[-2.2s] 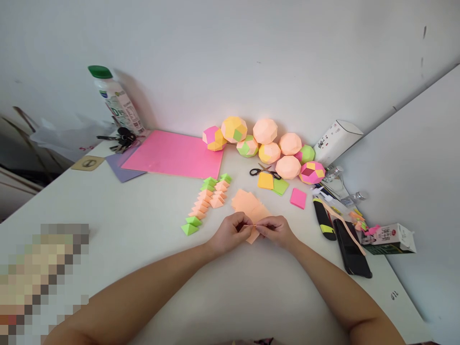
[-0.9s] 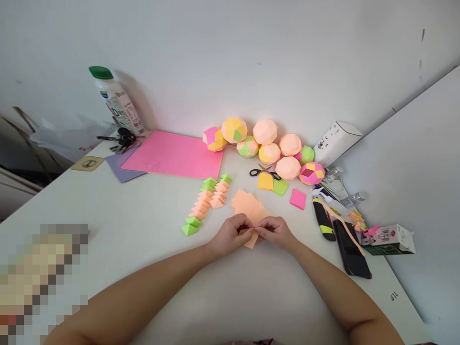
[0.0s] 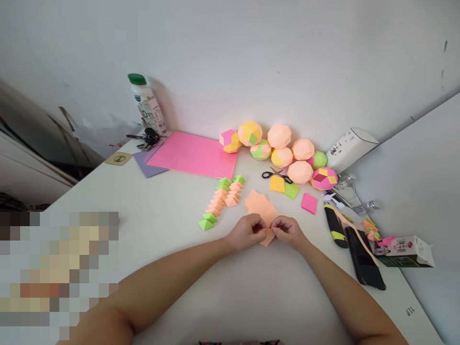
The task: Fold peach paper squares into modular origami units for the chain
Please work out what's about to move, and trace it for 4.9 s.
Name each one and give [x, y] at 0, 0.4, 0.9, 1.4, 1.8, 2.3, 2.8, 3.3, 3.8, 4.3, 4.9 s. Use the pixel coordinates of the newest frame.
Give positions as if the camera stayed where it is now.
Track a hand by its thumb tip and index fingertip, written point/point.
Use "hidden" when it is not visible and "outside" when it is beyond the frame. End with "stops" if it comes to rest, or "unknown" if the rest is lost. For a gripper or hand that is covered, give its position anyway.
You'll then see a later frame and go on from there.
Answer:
peach paper square: [268, 229] [269, 225] [269, 227] [269, 223] [268, 220] [265, 219] [265, 225] stops
left hand: [264, 233]/[263, 233] [267, 228]/[266, 230] [266, 228]/[262, 230] [261, 222]/[260, 224] [261, 216]/[263, 218] [261, 209]/[260, 211] [262, 223]/[263, 218] [263, 228]/[265, 223] [265, 229]/[268, 223] [265, 230]/[266, 223] [265, 228]/[264, 222]
right hand: [272, 230]/[274, 232] [271, 224]/[273, 227] [271, 225]/[275, 227] [275, 220]/[277, 223] [275, 218]/[277, 222] [274, 221]/[275, 225] [272, 225]/[273, 224] [270, 228]/[269, 225] [270, 230]/[269, 228] [270, 230]/[268, 229] [269, 229]/[264, 226]

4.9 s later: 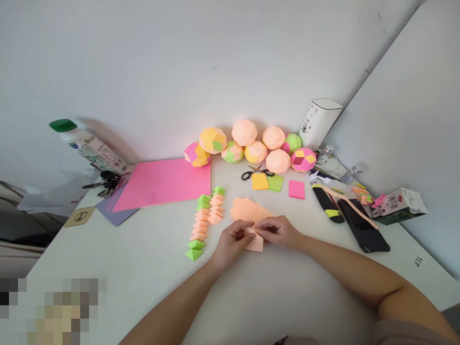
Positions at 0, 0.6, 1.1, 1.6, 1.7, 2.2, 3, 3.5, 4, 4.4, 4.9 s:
left hand: [255, 233]/[253, 225] [255, 233]/[259, 234] [255, 236]/[261, 236] [255, 234]/[254, 241] [255, 234]/[254, 242] [257, 238]/[248, 248] [257, 235]/[254, 243] [248, 227]/[242, 244] [251, 226]/[248, 218] [253, 229]/[254, 223] [248, 225]/[247, 223]
right hand: [260, 232]/[255, 230] [258, 234]/[256, 234] [258, 234]/[258, 236] [259, 234]/[259, 238] [259, 235]/[259, 238] [261, 239]/[265, 243] [260, 238]/[263, 242] [261, 229]/[265, 231] [260, 233]/[266, 233] [261, 222]/[265, 226] [261, 227]/[264, 229]

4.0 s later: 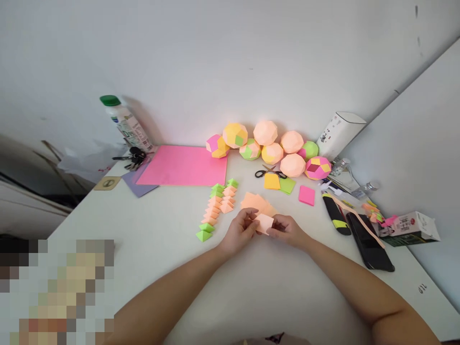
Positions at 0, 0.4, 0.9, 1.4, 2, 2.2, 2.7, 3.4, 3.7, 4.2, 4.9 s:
left hand: [260, 222]/[258, 214] [262, 225]/[263, 220] [258, 220]/[256, 218] [261, 224]/[260, 216] [258, 219]/[257, 213] [259, 220]/[256, 213] [259, 220]/[258, 219] [259, 220]/[254, 215] [257, 220]/[255, 223] [264, 229]/[261, 219] [264, 230]/[262, 220]
right hand: [268, 230]/[272, 232] [270, 220]/[273, 225] [269, 224]/[272, 227] [274, 227]/[269, 232] [268, 232]/[265, 234] [267, 234]/[266, 234] [269, 231]/[267, 233] [269, 230]/[263, 221] [268, 232]/[267, 232] [271, 228]/[269, 228] [270, 227]/[268, 228]

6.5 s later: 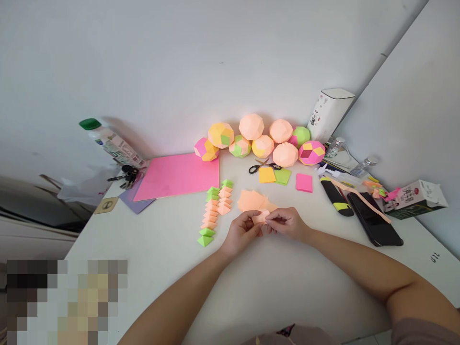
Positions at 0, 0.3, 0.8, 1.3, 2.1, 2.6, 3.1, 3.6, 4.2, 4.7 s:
left hand: [262, 224]/[260, 215] [263, 223]/[261, 216] [263, 225]/[262, 216] [263, 227]/[264, 216] [267, 226]/[267, 218] [262, 229]/[269, 218] [260, 233]/[269, 220] [254, 231]/[266, 215] [253, 229]/[265, 213] [267, 223]/[274, 227]

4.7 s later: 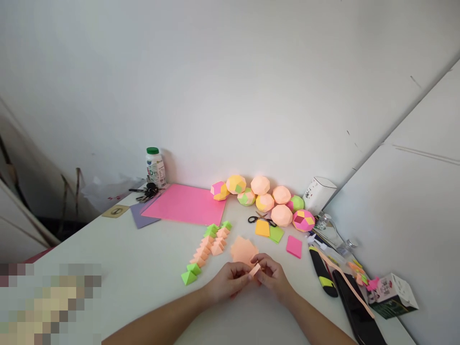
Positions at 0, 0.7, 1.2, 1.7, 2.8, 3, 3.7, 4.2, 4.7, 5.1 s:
left hand: [254, 273]/[258, 283] [250, 276]/[248, 270] [248, 275]/[254, 267] [249, 277]/[258, 266] [251, 275]/[245, 291] [251, 275]/[245, 291] [248, 268]/[250, 268] [247, 267]/[247, 261] [247, 268]/[248, 270] [251, 272]/[250, 270]
right hand: [256, 272]/[258, 276] [252, 274]/[259, 280] [253, 275]/[257, 280] [252, 278]/[256, 281] [253, 275]/[256, 275] [253, 275]/[256, 277] [261, 263]/[256, 278] [253, 273]/[250, 273] [254, 273]/[250, 281] [251, 276]/[249, 273]

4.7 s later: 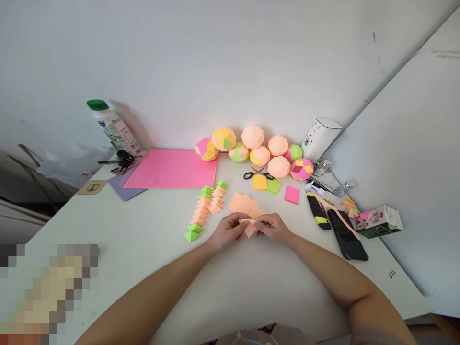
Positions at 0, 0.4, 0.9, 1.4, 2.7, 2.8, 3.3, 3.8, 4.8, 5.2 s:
left hand: [248, 221]/[250, 221] [252, 223]/[251, 221] [252, 224]/[250, 223] [251, 222]/[247, 225] [245, 222]/[242, 224] [248, 223]/[246, 224] [248, 224]/[243, 227] [245, 218]/[240, 223] [246, 216]/[242, 209] [249, 221]/[247, 210]
right hand: [255, 224]/[253, 229] [253, 226]/[251, 223] [255, 224]/[253, 225] [255, 224]/[253, 225] [255, 223]/[254, 225] [255, 224]/[255, 225] [259, 225]/[260, 226] [260, 216]/[262, 218] [257, 221]/[256, 219] [254, 225]/[254, 218]

